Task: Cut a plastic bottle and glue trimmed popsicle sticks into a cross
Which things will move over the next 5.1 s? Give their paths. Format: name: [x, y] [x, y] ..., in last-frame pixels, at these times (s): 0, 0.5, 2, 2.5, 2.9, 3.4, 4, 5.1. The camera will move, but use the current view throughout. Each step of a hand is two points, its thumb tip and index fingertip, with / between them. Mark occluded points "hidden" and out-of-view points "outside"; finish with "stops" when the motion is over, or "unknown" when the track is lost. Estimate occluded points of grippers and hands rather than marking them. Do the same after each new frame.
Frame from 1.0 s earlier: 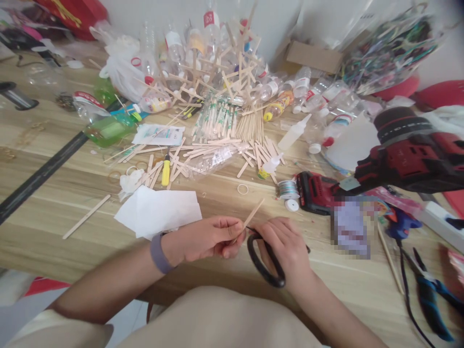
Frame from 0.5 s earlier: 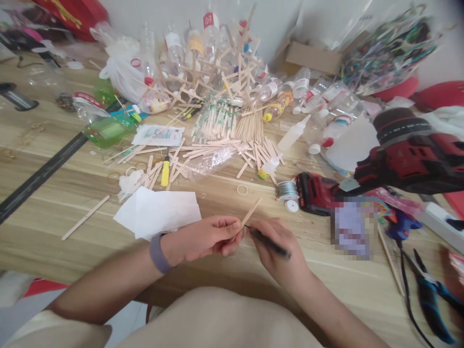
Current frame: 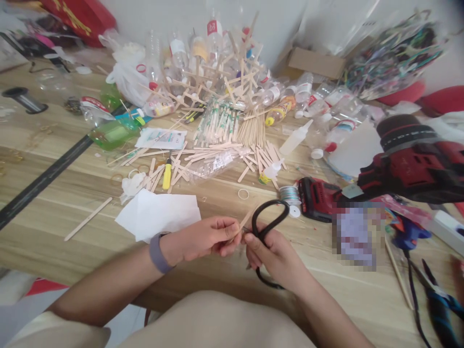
black-handled scissors: [258, 242] [262, 241] [257, 248] [267, 258] [275, 271] [271, 271] [274, 274] [262, 240]
wooden popsicle stick: [243, 222] [245, 221] [245, 216] [257, 220] [258, 227] [257, 225] [259, 228] [248, 217]
left hand: [245, 225]/[233, 245] [246, 225]/[235, 243] [236, 228]/[243, 227] [235, 237]/[247, 231] [240, 243]/[250, 239] [240, 241]/[251, 233] [242, 243]/[249, 238] [235, 234]/[243, 230]
right hand: [246, 232]/[244, 249] [245, 230]/[254, 265] [254, 231]/[247, 236] [255, 236]/[247, 236] [257, 240]/[244, 238] [254, 241]/[245, 231] [255, 241]/[244, 235] [248, 232]/[242, 240]

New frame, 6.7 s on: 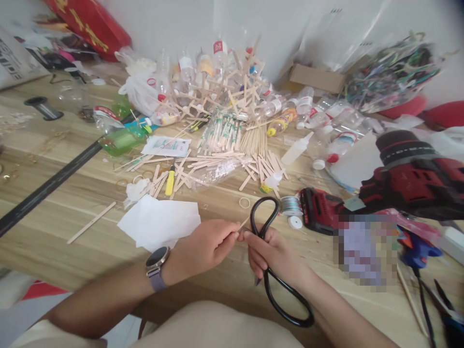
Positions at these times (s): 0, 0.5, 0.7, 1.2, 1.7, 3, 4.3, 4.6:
black-handled scissors: [262, 251] [260, 243] [261, 245] [258, 243] [258, 245] [261, 249] [261, 256] [267, 254]
left hand: [236, 235]/[242, 239] [237, 221]/[237, 235] [237, 222]/[238, 235] [238, 227]/[239, 238] [237, 229]/[239, 238] [235, 240]/[243, 235] [235, 238]/[244, 228] [237, 240]/[247, 229]
right hand: [243, 232]/[240, 245] [246, 232]/[245, 246] [245, 231]/[250, 253] [244, 231]/[250, 253] [244, 234]/[246, 251] [243, 235]/[242, 249] [260, 233]/[253, 239] [262, 233]/[251, 232]

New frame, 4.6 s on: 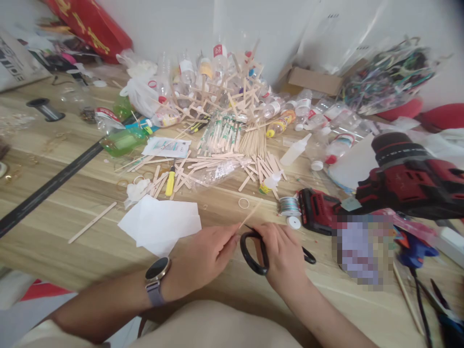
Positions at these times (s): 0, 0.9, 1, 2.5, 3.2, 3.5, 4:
black-handled scissors: [265, 252] [261, 239] [261, 246] [266, 241] [263, 240] [261, 237] [261, 249]
right hand: [260, 232]/[250, 231] [250, 228]/[249, 235] [250, 230]/[249, 234] [253, 232]/[251, 238] [250, 230]/[254, 242] [249, 230]/[249, 238] [248, 225]/[257, 245]

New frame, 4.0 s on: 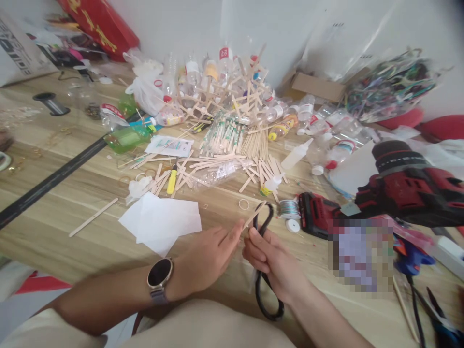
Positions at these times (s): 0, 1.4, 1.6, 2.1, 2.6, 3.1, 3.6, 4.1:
black-handled scissors: [260, 249] [261, 251] [265, 255] [264, 239] [262, 244] [264, 240] [270, 263] [262, 260]
wooden popsicle stick: [250, 218] [250, 218] [248, 221] [247, 220] [249, 217] [237, 208] [244, 223] [244, 224]
left hand: [235, 244]/[247, 222] [231, 245]/[248, 222] [237, 245]/[248, 223] [236, 245]/[247, 222] [238, 241]/[247, 221] [238, 224]/[235, 235] [242, 234]/[238, 244] [242, 236]/[240, 246]
right hand: [249, 225]/[256, 246] [247, 224]/[253, 242] [253, 232]/[251, 236] [250, 230]/[251, 239] [249, 223]/[255, 239] [250, 232]/[254, 243] [259, 239]/[254, 239] [260, 239]/[249, 237]

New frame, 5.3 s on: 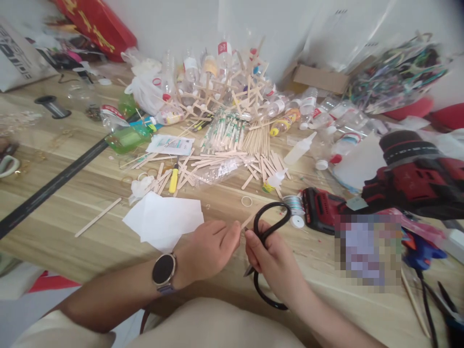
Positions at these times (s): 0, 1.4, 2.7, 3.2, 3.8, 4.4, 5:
left hand: [238, 237]/[241, 232] [237, 235]/[233, 245] [238, 230]/[234, 241] [244, 223]/[246, 230] [243, 231]/[238, 240] [243, 232]/[237, 243] [241, 236]/[226, 254]
right hand: [247, 228]/[250, 245] [254, 234]/[247, 241] [245, 224]/[249, 238] [260, 232]/[250, 231] [264, 236]/[252, 232] [266, 237]/[254, 236] [265, 241]/[254, 239]

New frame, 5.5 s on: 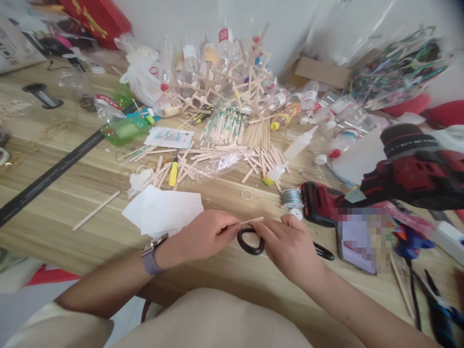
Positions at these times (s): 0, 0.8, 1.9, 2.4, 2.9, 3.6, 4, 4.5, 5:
black-handled scissors: [264, 240] [262, 227] [261, 240] [271, 239] [265, 239] [265, 228] [271, 249] [261, 238] [270, 225]
wooden popsicle stick: [246, 222] [245, 212] [252, 208] [250, 212] [249, 214] [247, 214] [258, 214] [246, 212] [248, 219]
left hand: [245, 225]/[238, 242] [237, 223]/[241, 218] [247, 216]/[244, 223] [246, 219]/[248, 223] [246, 222]/[246, 225] [240, 232]/[240, 235] [244, 238]/[252, 231] [242, 235]/[246, 229] [242, 232]/[247, 229]
right hand: [266, 226]/[254, 229] [249, 215]/[251, 229] [249, 217]/[253, 232] [269, 223]/[258, 220] [269, 225]/[256, 221] [252, 221]/[249, 229] [253, 223]/[264, 246] [259, 224]/[247, 223] [254, 221]/[255, 231]

